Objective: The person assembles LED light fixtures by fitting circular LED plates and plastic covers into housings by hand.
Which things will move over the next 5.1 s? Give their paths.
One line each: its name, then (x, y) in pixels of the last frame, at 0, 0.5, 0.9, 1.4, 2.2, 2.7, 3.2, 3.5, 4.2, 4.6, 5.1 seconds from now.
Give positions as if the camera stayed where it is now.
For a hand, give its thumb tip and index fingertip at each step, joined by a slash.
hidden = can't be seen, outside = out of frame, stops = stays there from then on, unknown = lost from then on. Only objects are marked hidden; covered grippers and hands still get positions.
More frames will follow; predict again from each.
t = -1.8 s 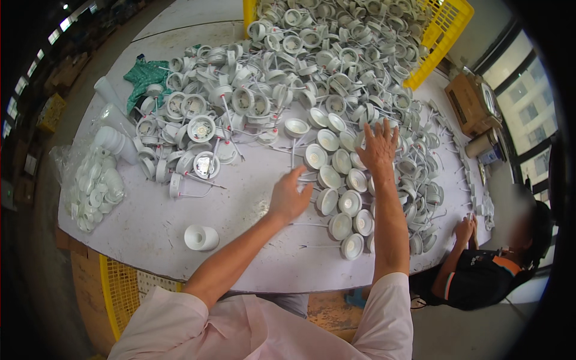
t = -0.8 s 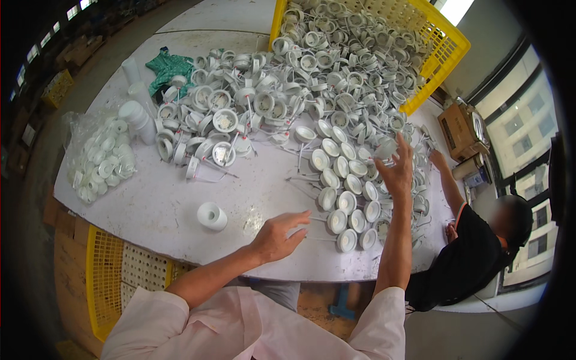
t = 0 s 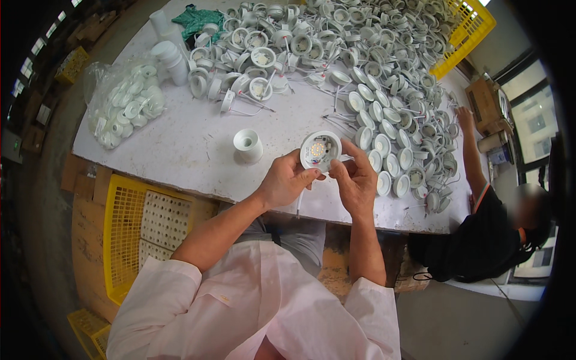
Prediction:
white round LED housing with wire: (321, 150) (293, 160) (220, 183) (230, 175) (239, 171) (253, 166) (264, 173) (268, 173) (326, 166) (357, 168) (367, 177)
white plastic reflector cover: (246, 140) (246, 140) (246, 140) (246, 140) (258, 139) (260, 170) (267, 177) (270, 176) (325, 168) (356, 169) (367, 177)
left hand: (317, 172)/(319, 158) (296, 178)/(298, 170) (229, 204)/(235, 196) (228, 197)/(234, 188) (246, 188)/(253, 182) (256, 180)/(265, 186) (263, 188)/(268, 185) (265, 184)/(270, 182) (312, 176)/(312, 171) (344, 174)/(342, 169) (352, 181)/(346, 177)
right hand: (328, 165)/(340, 144) (305, 160)/(309, 152) (249, 157)/(260, 131) (239, 156)/(250, 128) (259, 155)/(268, 129) (261, 192)/(266, 155) (279, 178)/(280, 167) (283, 176)/(284, 170) (335, 183)/(337, 178) (358, 203)/(359, 198) (359, 206)/(362, 201)

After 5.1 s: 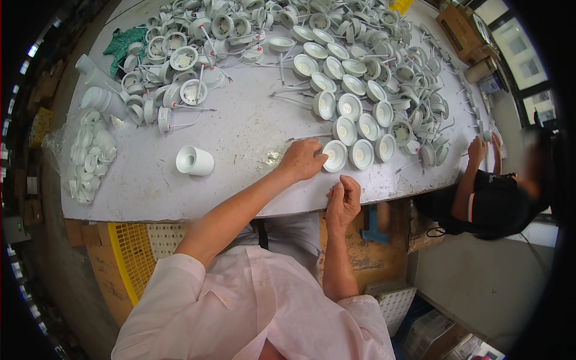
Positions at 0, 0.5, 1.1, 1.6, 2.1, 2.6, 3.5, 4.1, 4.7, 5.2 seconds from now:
white round LED housing with wire: (222, 26) (222, 26) (222, 26) (222, 26) (222, 26) (222, 26) (216, 43) (229, 32) (231, 181) (256, 188)
left hand: (324, 158)/(317, 155) (298, 169)/(294, 158) (212, 212)/(214, 207) (205, 218)/(205, 210) (202, 221)/(204, 214) (204, 219)/(205, 212) (206, 221)/(207, 217) (209, 201)/(227, 196) (239, 193)/(254, 179) (258, 208)/(259, 188)
right hand: (339, 185)/(341, 178) (338, 183)/(339, 176) (219, 115)/(228, 94) (265, 43)/(274, 37) (233, 45)/(238, 45) (241, 35)/(246, 36) (219, 35)/(223, 35) (243, 49)/(238, 40) (254, 217)/(239, 217) (279, 183)/(279, 173)

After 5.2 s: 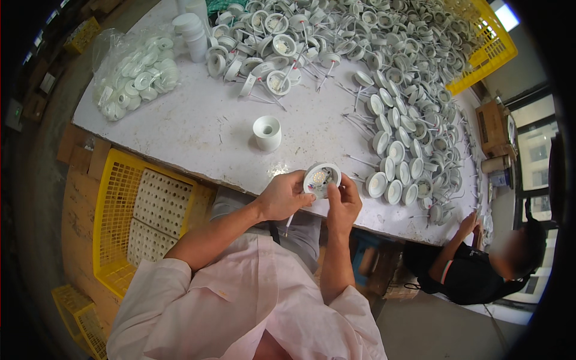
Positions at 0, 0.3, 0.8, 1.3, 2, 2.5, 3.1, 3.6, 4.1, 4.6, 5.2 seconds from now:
white round LED housing with wire: (322, 180) (313, 177) (297, 169) (264, 170) (254, 173) (274, 165) (285, 174) (291, 177) stops
white plastic reflector cover: hidden hidden hidden (268, 128) (269, 125) (292, 164) (286, 178) (291, 179) stops
left hand: (314, 198)/(317, 182) (305, 194)/(306, 184) (291, 185)/(295, 177) (262, 188)/(267, 176) (254, 189)/(258, 182) (273, 177)/(279, 173) (278, 182)/(282, 178) (285, 187)/(284, 177) (280, 186)/(282, 178) (280, 184)/(282, 180) (284, 185)/(286, 175)
right hand: (333, 185)/(336, 177) (316, 178)/(319, 171) (310, 172)/(312, 163) (286, 139)/(297, 119) (266, 136)/(279, 113) (289, 179)/(298, 151) (296, 180)/(299, 166) (299, 174)/(302, 171) (296, 178)/(301, 173) (296, 178)/(301, 174) (302, 179)/(309, 170)

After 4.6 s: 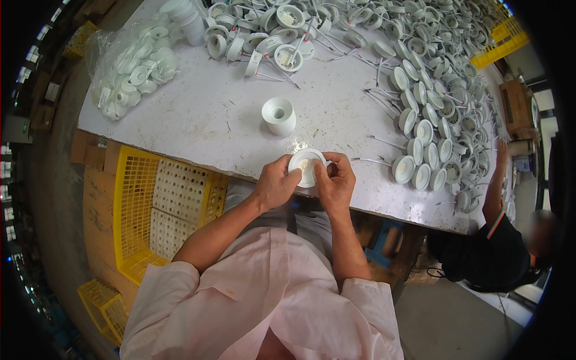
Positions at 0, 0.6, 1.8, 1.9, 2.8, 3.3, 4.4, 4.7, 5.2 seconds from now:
white round LED housing with wire: (307, 167) (310, 164) (397, 143) (398, 144) (394, 134) stops
white plastic reflector cover: (307, 167) (310, 164) (397, 143) (397, 144) (394, 134) stops
left hand: (298, 172)/(301, 166) (302, 173)/(305, 160) (390, 142)/(379, 143) (391, 142)/(380, 143) (296, 172)/(300, 167) (399, 117)/(392, 111) (391, 125)/(381, 118) stops
right hand: (316, 164)/(321, 159) (322, 165)/(330, 154) (393, 201)/(408, 191) (394, 202)/(408, 192) (358, 128)/(368, 111) (405, 132)/(417, 112) (397, 131)/(404, 109) stops

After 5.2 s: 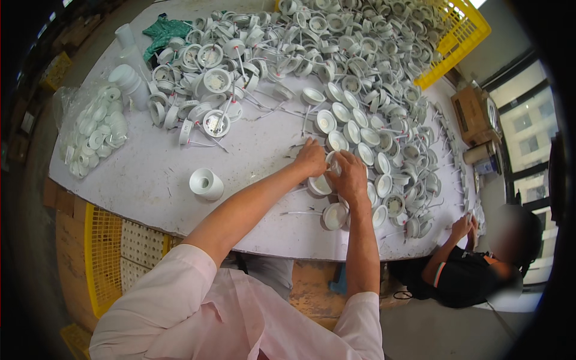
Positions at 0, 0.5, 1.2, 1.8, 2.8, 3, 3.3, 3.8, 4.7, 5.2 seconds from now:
white round LED housing with wire: (283, 92) (283, 92) (312, 97) (270, 188) (248, 206) (239, 205) (211, 214) (191, 214) (214, 206) (230, 214)
white plastic reflector cover: hidden hidden hidden hidden hidden hidden (208, 179) (209, 179) (228, 205) (229, 214)
left hand: (327, 169)/(318, 163) (270, 211)/(269, 208) (256, 229)/(260, 217) (271, 213)/(280, 195) (249, 229)/(250, 211) (239, 225)/(243, 210) (214, 232)/(219, 217) (193, 228)/(197, 212) (216, 222)/(224, 213) (225, 227)/(232, 220)
right hand: (330, 175)/(336, 155) (301, 126)/(311, 111) (307, 117)/(310, 109) (273, 215)/(272, 204) (259, 203)/(261, 194) (250, 205)/(253, 195) (232, 207)/(235, 194) (209, 195)/(214, 163) (232, 220)/(232, 190) (238, 229)/(241, 193)

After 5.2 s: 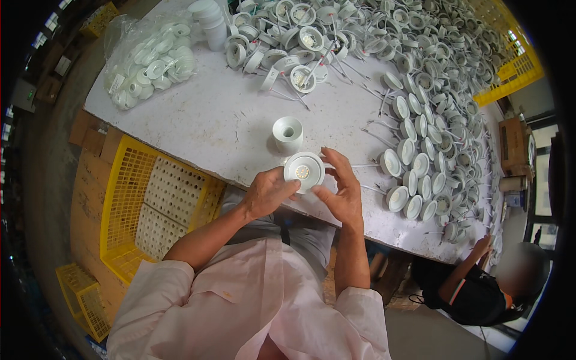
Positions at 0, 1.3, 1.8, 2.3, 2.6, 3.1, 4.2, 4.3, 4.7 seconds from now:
white round LED housing with wire: (304, 171) (309, 177) (316, 170) (365, 134) (385, 131) (389, 127) stops
white plastic reflector cover: (303, 171) (309, 177) (316, 170) (365, 134) (385, 131) (389, 127) stops
short stack of white plastic covers: (287, 134) (287, 134) (287, 134) (287, 134) (287, 134) (287, 134) (281, 135) (270, 138) (250, 134)
left hand: (296, 183)/(301, 178) (299, 185)/(297, 181) (305, 180)/(307, 173) (358, 141)/(350, 139) (380, 132)/(371, 128) (386, 128)/(376, 125) (240, 126)/(247, 118) (229, 126)/(237, 118) (211, 135)/(217, 126)
right hand: (310, 188)/(324, 151) (314, 177)/(315, 168) (338, 183)/(343, 169) (348, 210)/(355, 200) (346, 207)/(351, 200) (343, 209)/(346, 203) (281, 157)/(294, 125) (271, 157)/(285, 128) (272, 138)/(277, 114)

